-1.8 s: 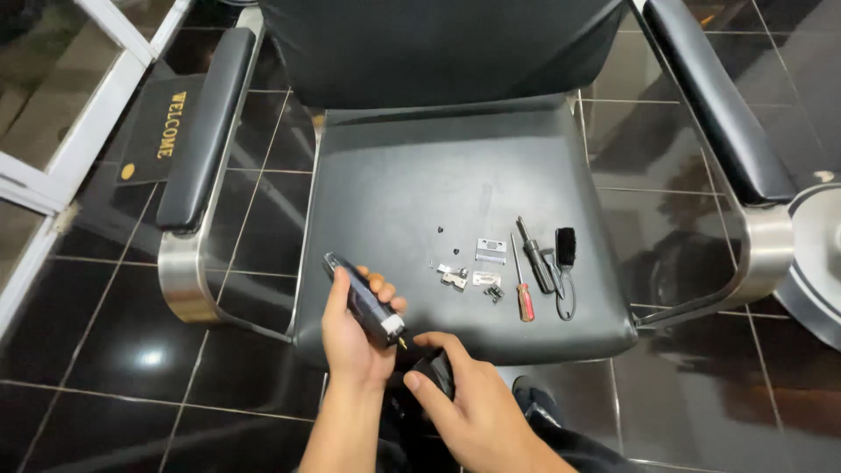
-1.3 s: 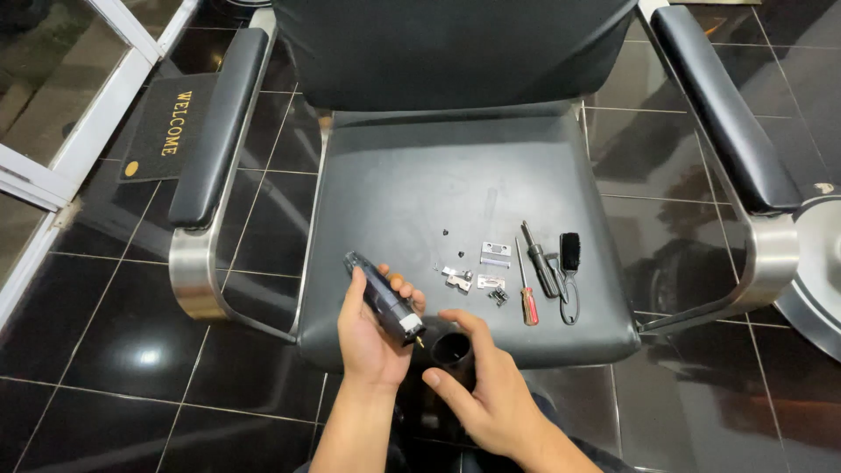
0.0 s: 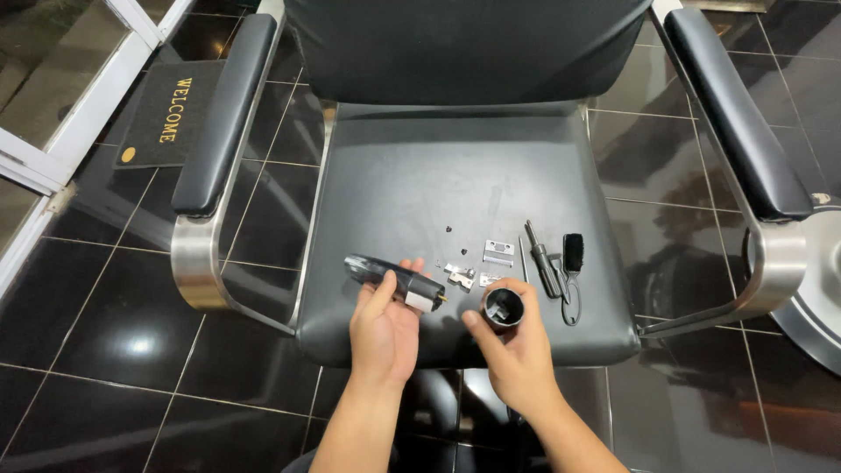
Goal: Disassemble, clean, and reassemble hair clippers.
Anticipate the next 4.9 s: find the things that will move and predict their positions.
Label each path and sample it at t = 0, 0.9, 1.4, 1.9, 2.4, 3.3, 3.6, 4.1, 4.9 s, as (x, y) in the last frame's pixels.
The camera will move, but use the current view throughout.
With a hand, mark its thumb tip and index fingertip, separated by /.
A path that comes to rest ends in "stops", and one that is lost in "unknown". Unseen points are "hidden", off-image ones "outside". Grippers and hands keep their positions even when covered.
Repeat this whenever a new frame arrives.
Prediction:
hair clipper motor body: (396, 282) (398, 290) (382, 286) (370, 273) (374, 270) (381, 268) stops
black tubular clipper housing: (502, 309) (485, 329) (498, 310) (457, 307) (457, 316) (486, 322) (500, 324) (516, 337) (527, 351)
small white plastic plate: (419, 302) (445, 307) (448, 299) (431, 298) (436, 299) stops
left hand: (387, 274)/(391, 262) (425, 281)/(389, 270) (399, 278)/(368, 272) (380, 265)/(360, 257) (385, 262)/(350, 257) (388, 253)/(357, 255) (397, 254)/(354, 254) (395, 270)/(327, 259) (489, 334)/(508, 325)
right hand: (470, 317)/(489, 292) (453, 319)/(475, 311) (461, 307)/(480, 302) (435, 305)/(459, 293) (443, 314)/(459, 297) (479, 340)/(500, 297) (491, 340)/(512, 304) (525, 356)/(505, 308) (554, 358)/(528, 309)

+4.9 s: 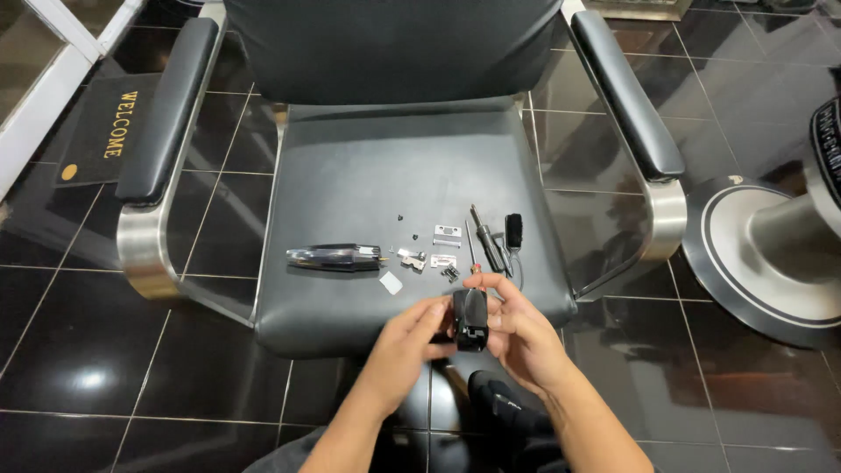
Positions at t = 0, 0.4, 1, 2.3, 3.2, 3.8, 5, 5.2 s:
black tubular clipper housing: (470, 319) (450, 332) (438, 329) (445, 326) (453, 332) (447, 349) stops
thin black cleaning brush: (502, 252) (502, 252) (502, 252) (502, 252) (509, 252) (530, 273) (486, 358) (487, 362)
left hand: (436, 307)/(455, 300) (432, 305)/(460, 298) (426, 296)/(455, 289) (427, 293)/(465, 294) (427, 296)/(475, 301) (416, 304)/(472, 341) (430, 314)/(460, 340) (428, 312)/(459, 338)
right hand: (492, 321)/(470, 281) (467, 334)/(452, 289) (477, 298)/(470, 276) (479, 273)/(496, 272) (517, 266)/(521, 264) (537, 277)/(537, 268) (469, 359)/(460, 343) (471, 367)/(464, 355)

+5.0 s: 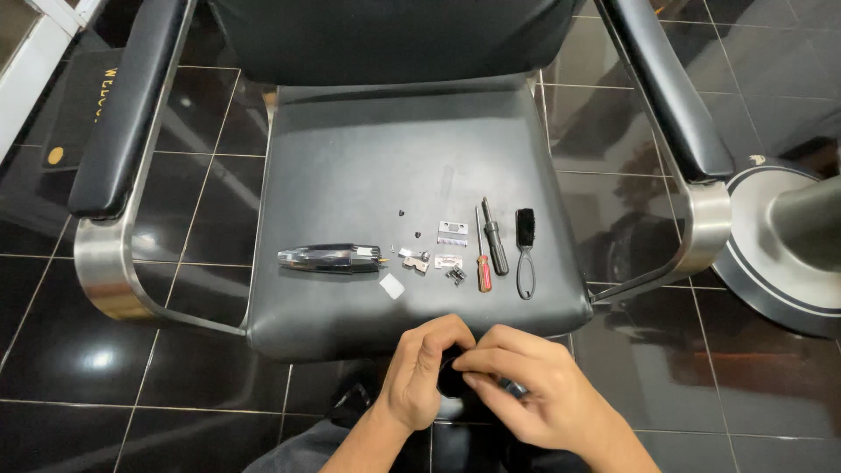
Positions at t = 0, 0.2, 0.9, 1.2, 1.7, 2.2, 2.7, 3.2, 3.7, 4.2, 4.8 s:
black tubular clipper housing: (452, 373) (450, 372) (451, 366) (450, 363) (448, 362) (450, 364) (448, 362) (438, 362) stops
thin black cleaning brush: (493, 378) (494, 382) (491, 380) (487, 380) (489, 378) (491, 377) (494, 379) (526, 343) (462, 357) (454, 357) hidden
left hand: (429, 336)/(463, 355) (428, 334)/(462, 353) (430, 329)/(460, 347) (423, 325)/(456, 345) (424, 322)/(455, 344) (433, 339)/(452, 348) (445, 348)/(448, 345) (399, 320)/(450, 351) (403, 328)/(448, 347) (409, 338)/(450, 342) (413, 339)/(454, 338)
right hand: (474, 382)/(464, 364) (476, 390)/(468, 377) (476, 384)/(470, 368) (473, 388)/(464, 371) (468, 380)/(455, 355) (474, 383)/(468, 368) (479, 383)/(476, 373) (553, 326)/(543, 327) (485, 362)/(482, 350) (471, 365)/(466, 356) (456, 358)/(456, 340)

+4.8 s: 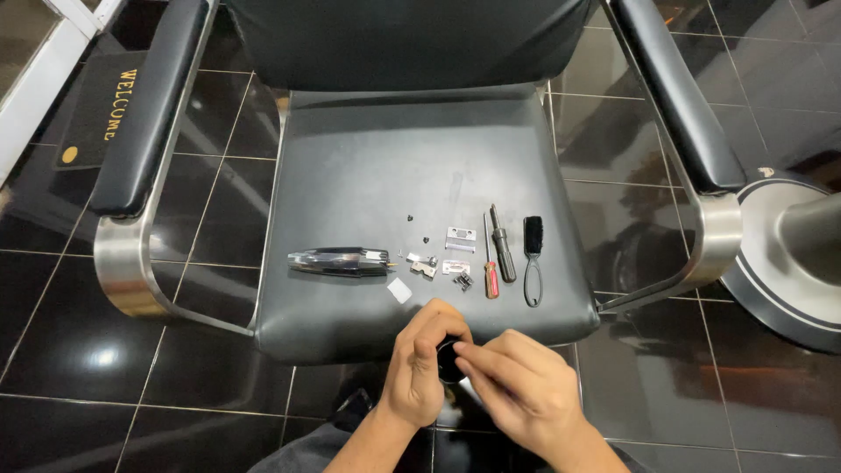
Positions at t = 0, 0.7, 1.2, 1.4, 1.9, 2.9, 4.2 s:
black tubular clipper housing: (449, 360) (458, 353) (456, 353) (456, 350) (458, 349) (457, 346) (460, 337)
left hand: (422, 341)/(461, 341) (505, 435)/(473, 340) (477, 361)/(473, 337) (470, 356)/(469, 331) (468, 358)/(471, 330) (471, 351)/(468, 325) (474, 346)/(462, 307)
right hand: (463, 361)/(464, 344) (490, 351)/(486, 342) (472, 360)/(468, 342) (463, 377)/(460, 357) (469, 372)/(469, 357) (467, 366)/(465, 350) (472, 358)/(471, 337)

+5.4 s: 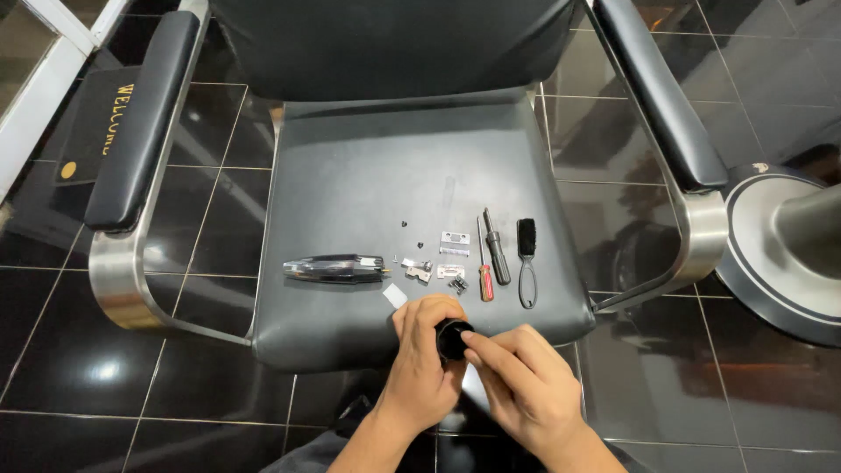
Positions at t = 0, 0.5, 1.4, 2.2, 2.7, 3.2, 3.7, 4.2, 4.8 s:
black tubular clipper housing: (453, 339) (452, 340) (450, 336) (450, 336) (452, 336) (454, 337) (459, 342) (460, 350) (452, 371)
left hand: (464, 351)/(457, 312) (464, 353)/(456, 313) (462, 343)/(451, 310) (446, 340)/(449, 308) (452, 344)/(451, 310) (459, 345)/(455, 309) (473, 358)/(463, 315) (473, 369)/(469, 322) (463, 395)/(462, 336)
right hand: (468, 350)/(471, 331) (466, 356)/(464, 335) (464, 370)/(458, 347) (457, 365)/(457, 340) (458, 358)/(459, 340) (462, 360)/(460, 339) (464, 368)/(463, 350) (472, 358)/(473, 344) (476, 418)/(475, 396)

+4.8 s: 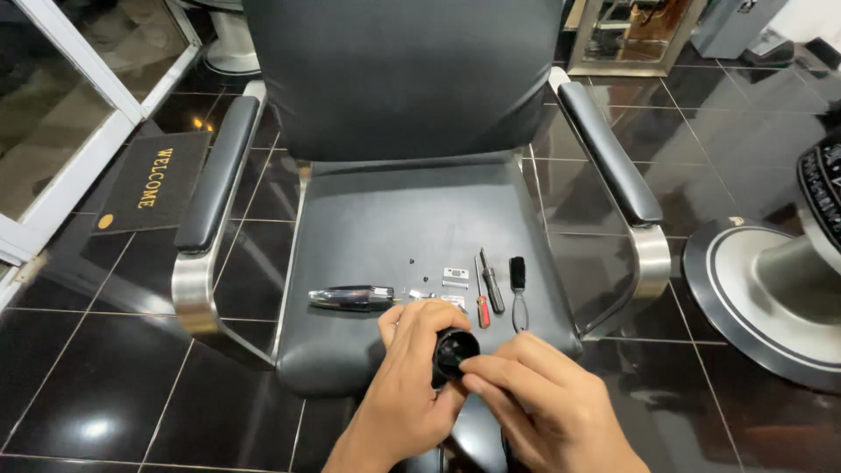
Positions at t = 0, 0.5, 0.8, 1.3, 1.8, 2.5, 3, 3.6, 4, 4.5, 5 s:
black tubular clipper housing: (455, 355) (437, 354) (439, 355) (432, 354) (432, 351) (444, 342) (444, 342) (452, 354) (452, 357) (455, 358) (446, 347)
thin black cleaning brush: hidden hidden hidden hidden hidden hidden (473, 334) hidden hidden hidden (533, 331)
left hand: (464, 378)/(462, 324) (469, 357)/(447, 324) (474, 355)/(447, 327) (465, 350)/(439, 323) (462, 342)/(446, 329) (440, 365)/(450, 311) (473, 365)/(448, 321) (484, 383)/(455, 337) (479, 381)/(460, 335) (472, 373)/(461, 334) (454, 365)/(453, 326)
right hand: (473, 387)/(472, 366) (465, 401)/(454, 379) (450, 390)/(450, 373) (438, 387)/(443, 366) (455, 377)/(458, 361) (462, 370)/(465, 354) (488, 346)/(492, 333) (474, 362)/(476, 342) (477, 367)/(478, 348) (480, 378)/(481, 366) (569, 328)/(567, 323)

